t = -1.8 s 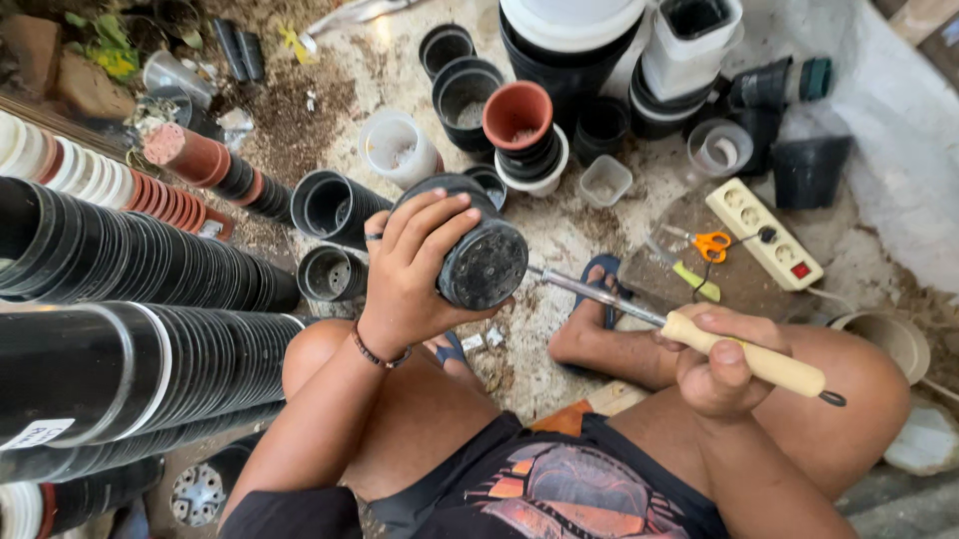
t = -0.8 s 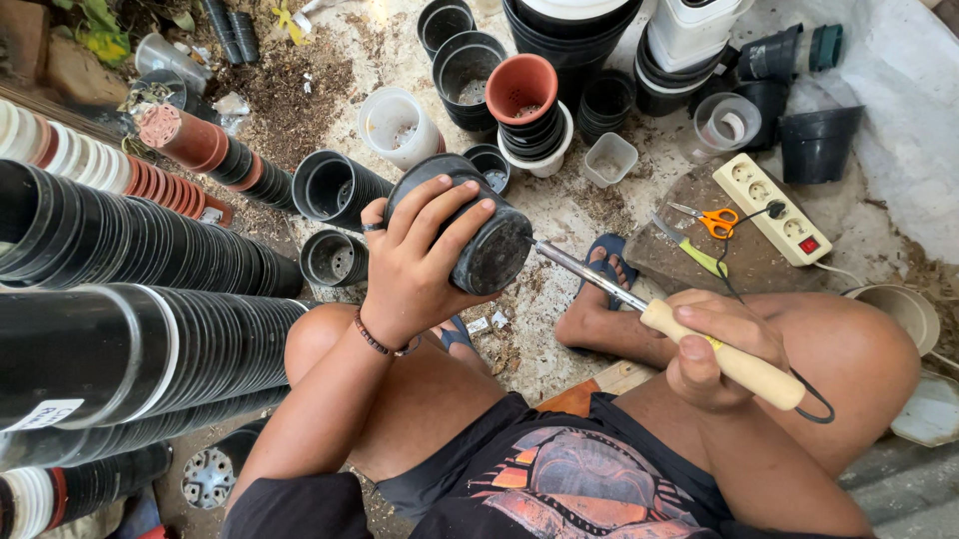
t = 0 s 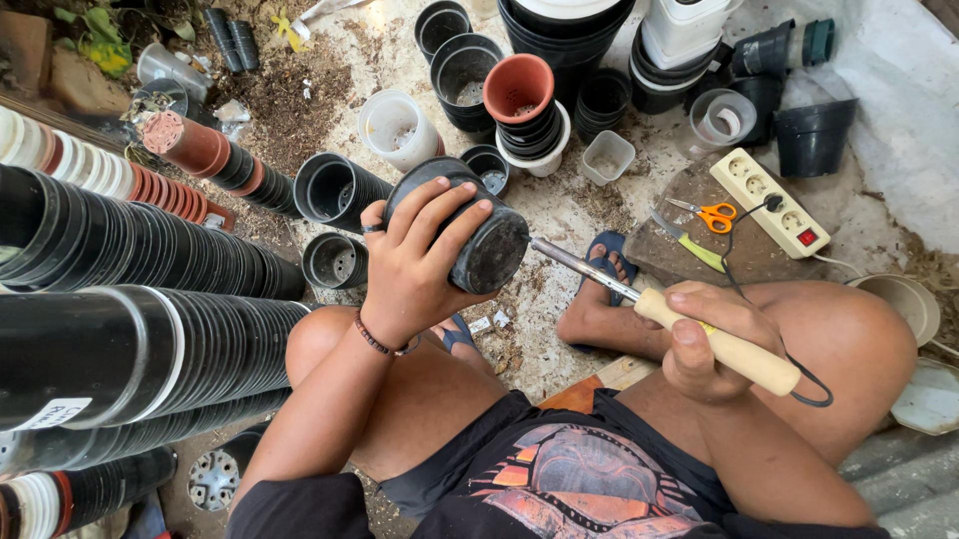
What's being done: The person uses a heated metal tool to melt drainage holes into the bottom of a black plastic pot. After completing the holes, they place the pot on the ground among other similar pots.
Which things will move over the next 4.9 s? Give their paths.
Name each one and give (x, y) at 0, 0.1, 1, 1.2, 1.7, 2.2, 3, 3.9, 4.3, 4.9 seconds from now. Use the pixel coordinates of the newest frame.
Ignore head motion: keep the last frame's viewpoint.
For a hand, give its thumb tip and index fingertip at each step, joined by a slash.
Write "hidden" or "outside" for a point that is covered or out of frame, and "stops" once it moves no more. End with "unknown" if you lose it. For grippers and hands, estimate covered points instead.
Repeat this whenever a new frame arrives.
soldering iron with wooden handle: (664, 310) (663, 311) (656, 322) (653, 323) (650, 327) (648, 325) (648, 325) (681, 326) (669, 329) (669, 326)
left hand: (498, 282)/(485, 206) (499, 283)/(487, 209) (498, 294)/(490, 212) (497, 293)/(491, 213) (498, 288)/(492, 214) (497, 286)/(491, 215) (498, 281)/(489, 213) (498, 293)/(484, 208) (502, 291)/(496, 215) (505, 294)/(502, 214)
right hand: (689, 323)/(694, 296) (687, 323)/(691, 297) (675, 334)/(673, 308) (669, 337)/(669, 313) (656, 343)/(660, 318) (653, 338)/(654, 316) (653, 337)/(655, 316) (707, 347)/(709, 318) (688, 344)/(689, 318) (685, 339)/(689, 317)

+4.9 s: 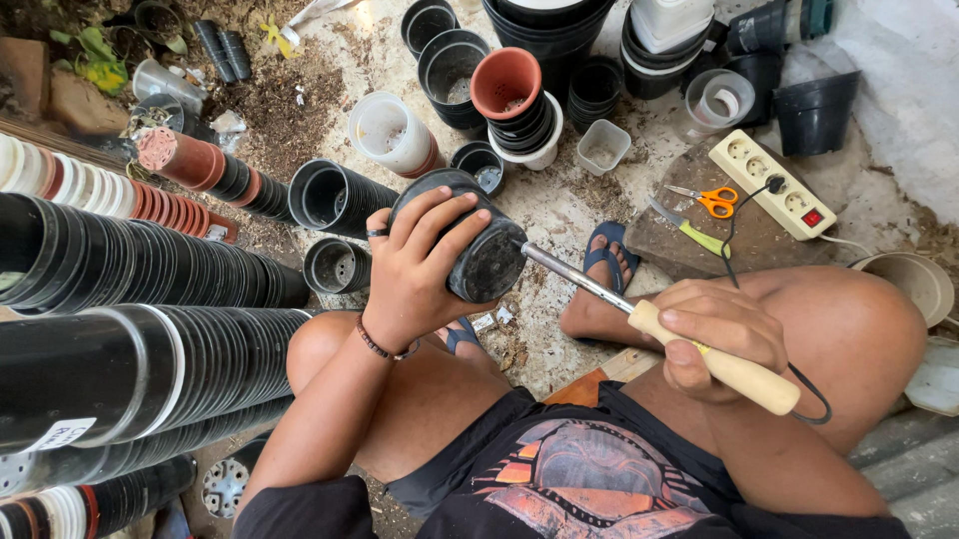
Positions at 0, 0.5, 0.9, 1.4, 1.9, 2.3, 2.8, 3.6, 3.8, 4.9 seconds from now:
soldering iron with wooden handle: (656, 322) (653, 321) (650, 324) (639, 329) (638, 330) (643, 327) (646, 327) (635, 339) (648, 335) (655, 334)
right hand: (672, 334)/(676, 311) (667, 334)/(671, 311) (663, 347)/(666, 314) (642, 350)/(646, 320) (644, 345)/(646, 323) (650, 338)/(652, 315) (653, 343)/(657, 317) (638, 348)/(646, 330) (655, 351)/(660, 327) (672, 349)/(674, 322)

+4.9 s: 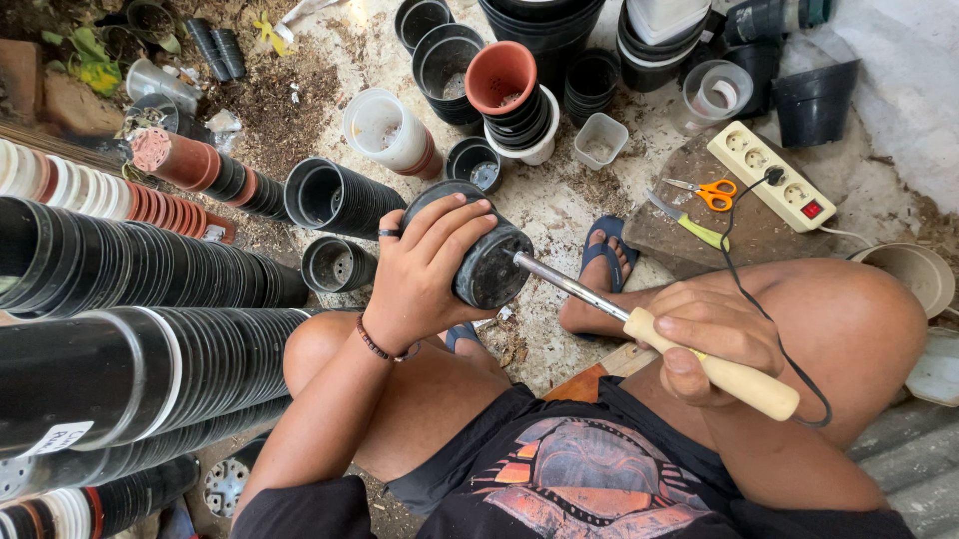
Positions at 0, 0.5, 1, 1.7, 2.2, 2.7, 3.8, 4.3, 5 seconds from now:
soldering iron with wooden handle: (653, 331) (650, 330) (637, 331) (632, 335) (636, 332) (643, 329) (640, 333) (647, 336) (640, 330)
right hand: (671, 346)/(672, 319) (665, 345)/(663, 316) (647, 357)/(647, 324) (641, 357)/(639, 327) (645, 343)/(643, 321) (651, 340)/(654, 317) (647, 354)/(650, 325) (662, 353)/(658, 323) (653, 343)/(651, 317)

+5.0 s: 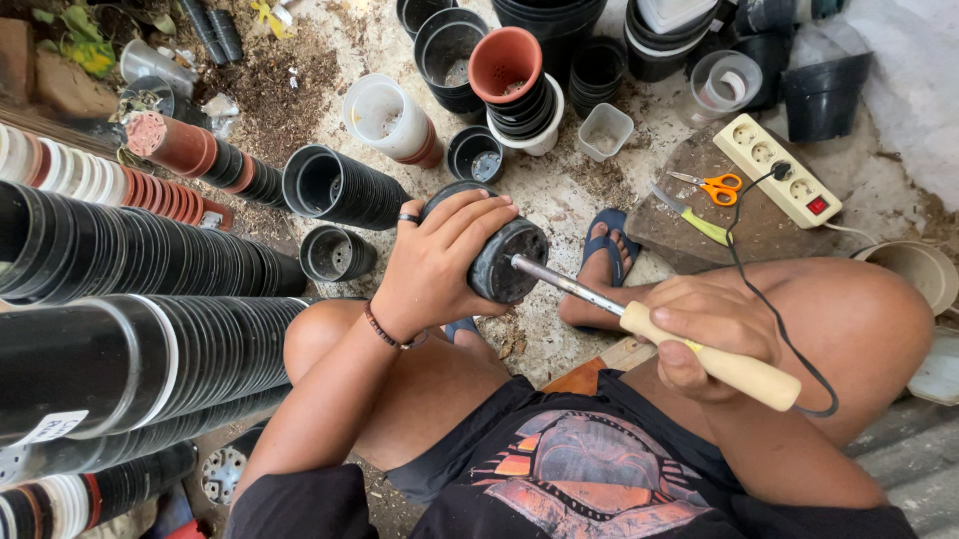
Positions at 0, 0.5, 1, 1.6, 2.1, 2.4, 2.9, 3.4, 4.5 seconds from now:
black plastic pot: (489, 246) (468, 210) (453, 199) stops
soldering iron with wooden handle: (650, 325) (636, 258) (629, 250) (612, 277) (611, 284) (616, 282) (612, 286) (620, 289) (617, 304)
left hand: (503, 309)/(510, 210) (502, 265)/(484, 169) (496, 245)/(465, 158) (493, 244)/(469, 163) (489, 241)/(466, 167) (493, 248)/(465, 166) (493, 249)/(467, 169) (497, 250)/(462, 169) (489, 247)/(452, 162)
right hand: (664, 338)/(662, 312) (620, 272)/(644, 243) (625, 257)/(641, 228) (609, 287)/(615, 260) (609, 291)/(614, 265) (612, 286)/(619, 262) (608, 294)/(616, 270) (620, 298)/(627, 273) (610, 313)/(615, 285)

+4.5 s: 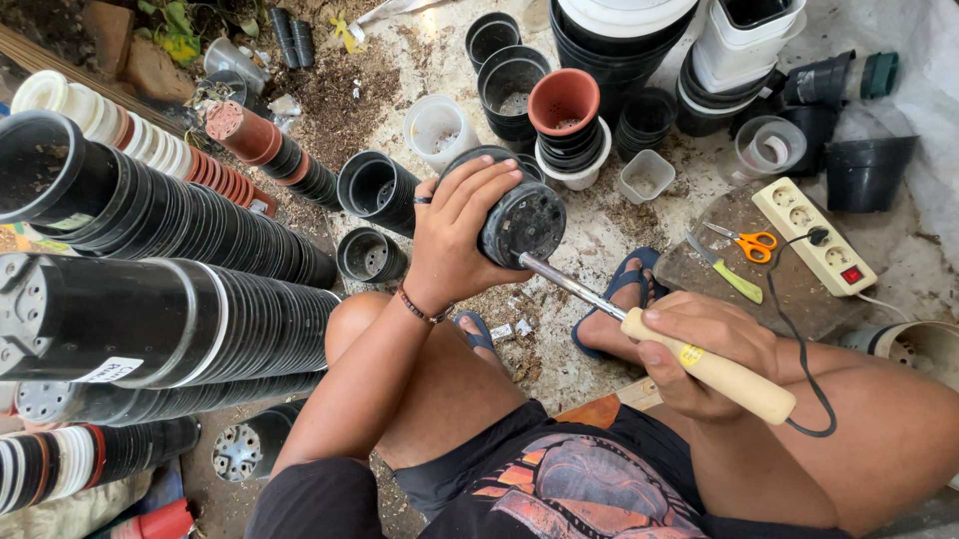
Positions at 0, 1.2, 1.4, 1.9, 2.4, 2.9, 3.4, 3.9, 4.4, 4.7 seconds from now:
right hand: (646, 338)/(654, 313) (647, 321)/(661, 300) (642, 325)/(654, 302) (638, 333)/(653, 307) (626, 350)/(637, 315) (623, 349)/(632, 317) (623, 346)/(631, 317) (632, 347)/(638, 316) (620, 353)/(632, 321) (630, 357)/(639, 323)

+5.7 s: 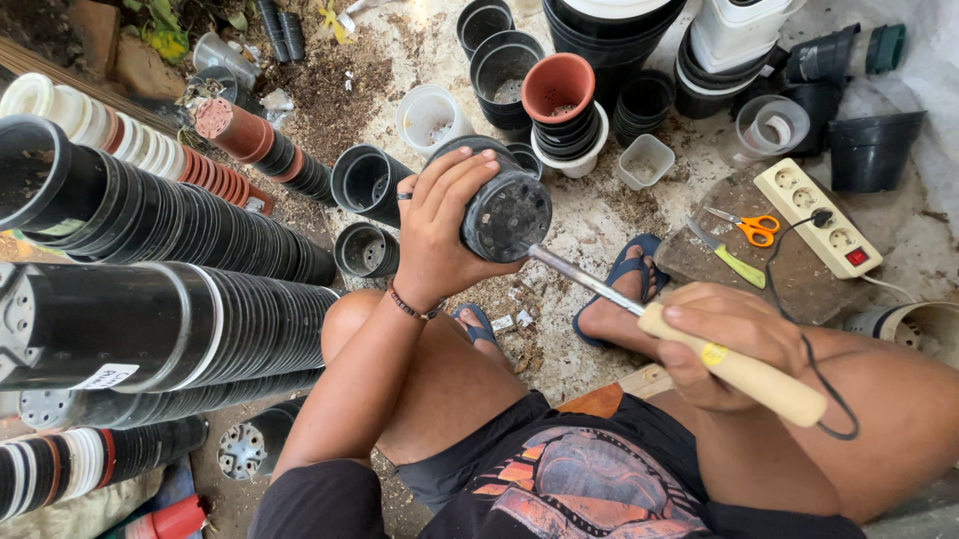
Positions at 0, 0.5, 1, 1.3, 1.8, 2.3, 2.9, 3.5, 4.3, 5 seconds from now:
soldering iron with wooden handle: (671, 329) (648, 336) (648, 334) (647, 333) (649, 334) (649, 336) (650, 339) (641, 341) stops
right hand: (663, 335)/(672, 307) (635, 347)/(647, 318) (634, 339)/(648, 313) (633, 342)/(647, 315) (634, 342)/(650, 313) (636, 346)/(650, 315) (635, 354)/(648, 319) (617, 360)/(636, 326) stops

